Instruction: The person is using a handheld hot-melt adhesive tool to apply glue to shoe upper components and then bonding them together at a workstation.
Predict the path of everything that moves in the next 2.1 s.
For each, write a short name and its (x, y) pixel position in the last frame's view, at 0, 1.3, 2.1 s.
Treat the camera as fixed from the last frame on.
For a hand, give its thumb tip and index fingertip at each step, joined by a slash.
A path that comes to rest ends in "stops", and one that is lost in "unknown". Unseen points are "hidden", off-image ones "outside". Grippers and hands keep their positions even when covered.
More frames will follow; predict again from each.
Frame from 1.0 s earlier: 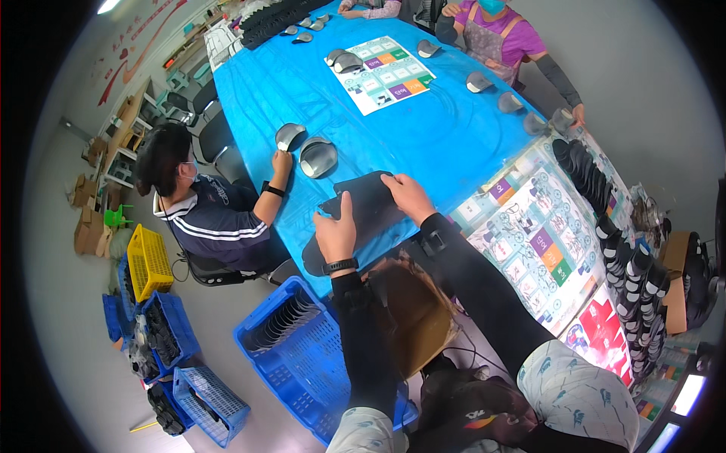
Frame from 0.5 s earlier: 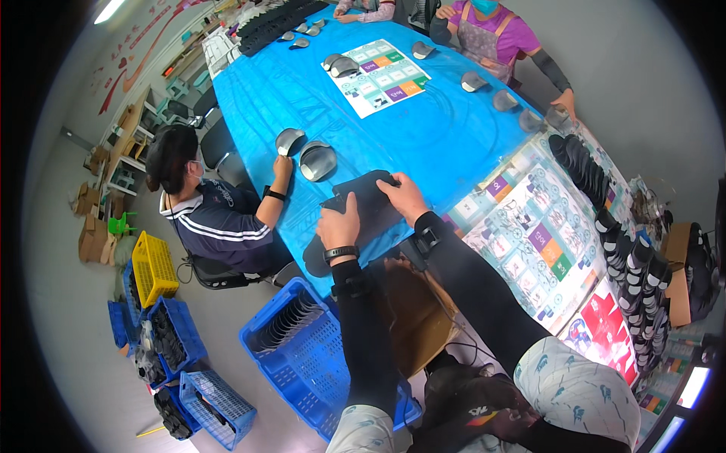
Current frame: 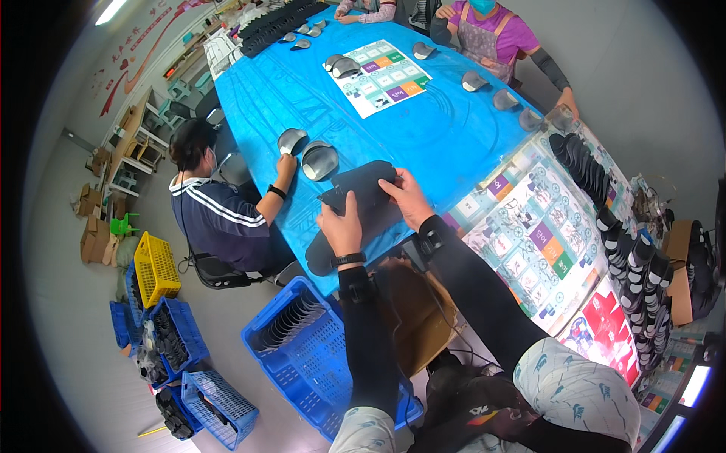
stack of black shoe upper pieces: (361, 188) (563, 339) (548, 296)
left hand: (352, 195)/(337, 197) (554, 360)/(562, 340) (541, 300)/(533, 291)
right hand: (380, 182)/(385, 175) (580, 332)/(567, 324) (559, 302)/(555, 303)

